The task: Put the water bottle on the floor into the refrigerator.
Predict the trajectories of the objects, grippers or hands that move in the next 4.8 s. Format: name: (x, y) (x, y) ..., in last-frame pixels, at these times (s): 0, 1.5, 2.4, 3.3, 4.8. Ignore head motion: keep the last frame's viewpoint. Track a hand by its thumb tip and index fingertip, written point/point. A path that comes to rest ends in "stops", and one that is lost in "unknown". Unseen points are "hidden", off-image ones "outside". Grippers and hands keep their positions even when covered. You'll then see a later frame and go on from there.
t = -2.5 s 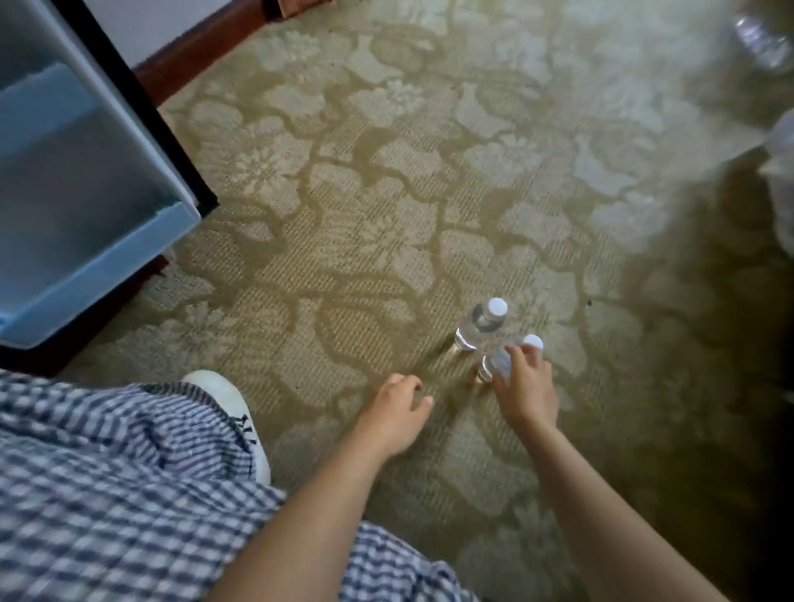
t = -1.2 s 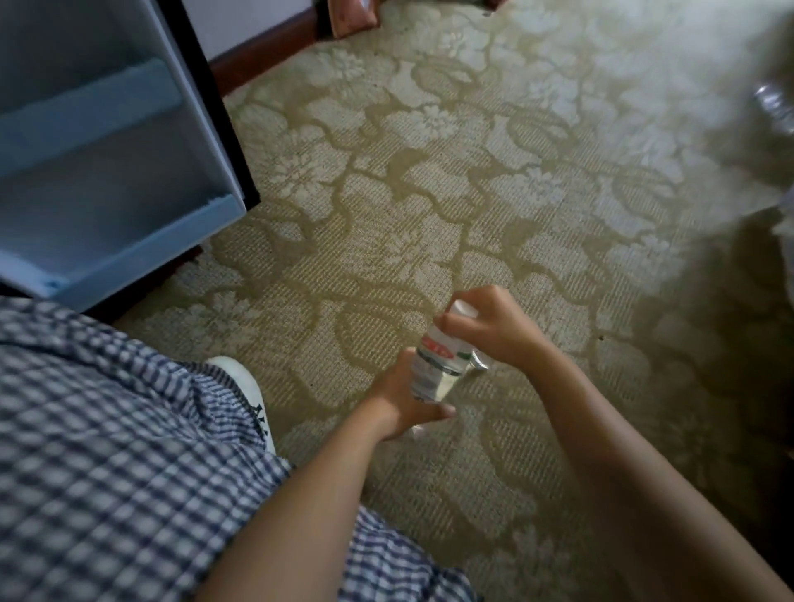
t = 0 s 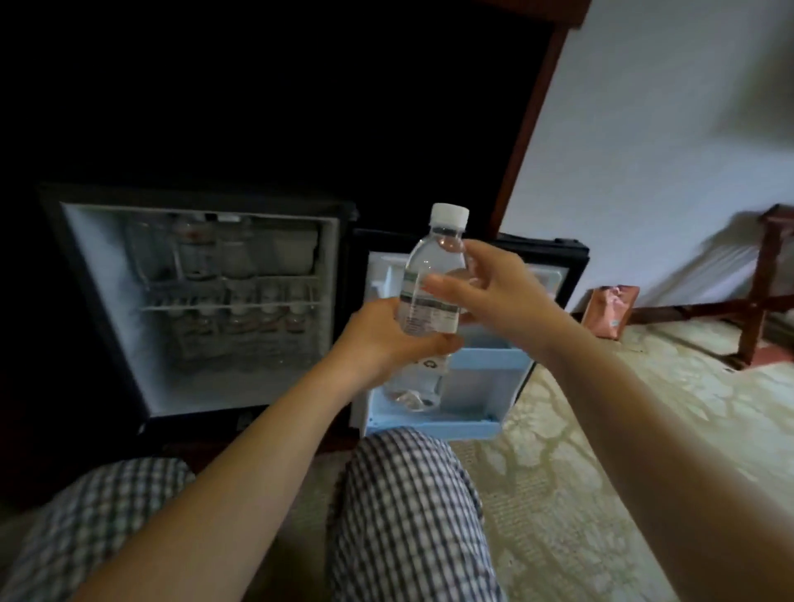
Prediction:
water bottle with red and white label: (429, 310) (279, 252) (270, 249) stops
left hand: (461, 339)/(447, 324) (265, 268)/(257, 254) (258, 275)/(266, 275) (393, 338)/(392, 350) outside
right hand: (426, 278)/(430, 265) (258, 243)/(272, 227) (260, 240)/(275, 223) (415, 333)/(406, 326) outside

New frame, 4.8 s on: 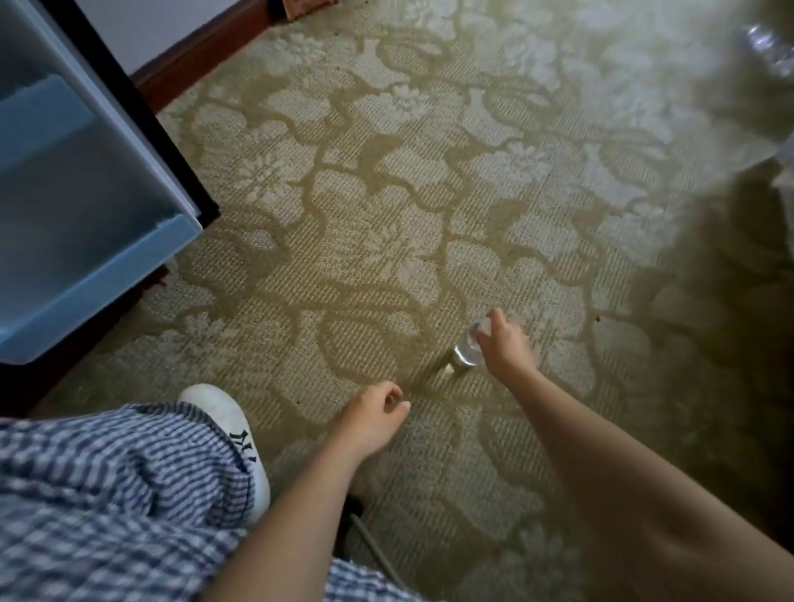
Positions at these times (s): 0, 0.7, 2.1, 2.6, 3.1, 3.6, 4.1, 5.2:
clear water bottle with white cap: (473, 345) (352, 334) hidden outside outside outside outside outside
left hand: (409, 400)/(403, 398) (391, 390)/(369, 355) outside outside outside outside outside outside
right hand: (478, 328)/(491, 322) (338, 262)/(368, 277) unknown

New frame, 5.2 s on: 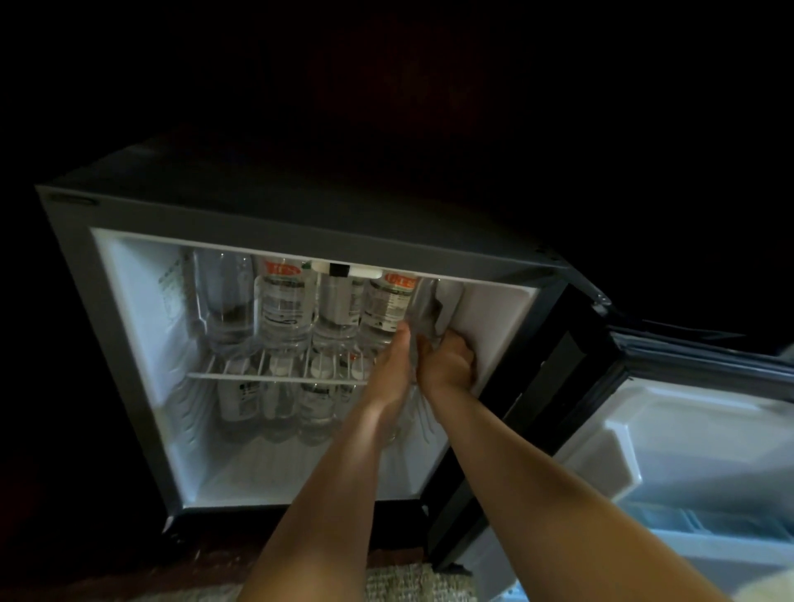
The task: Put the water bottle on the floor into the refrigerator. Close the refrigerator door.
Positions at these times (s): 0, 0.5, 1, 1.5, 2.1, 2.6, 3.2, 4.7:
mini refrigerator door with blue shelves: (664, 484) (664, 484) (664, 484) (664, 484) (664, 484) (682, 496) outside (354, 411)
left hand: (401, 319)/(412, 324) (391, 425)/(394, 439) (466, 518)/(493, 580) outside (767, 307)/(737, 328) (753, 341)/(703, 365) outside (210, 411)/(157, 392)
right hand: (430, 331)/(438, 335) (432, 382)/(415, 391) (574, 504)/(576, 545) outside outside outside outside (296, 295)/(283, 324)

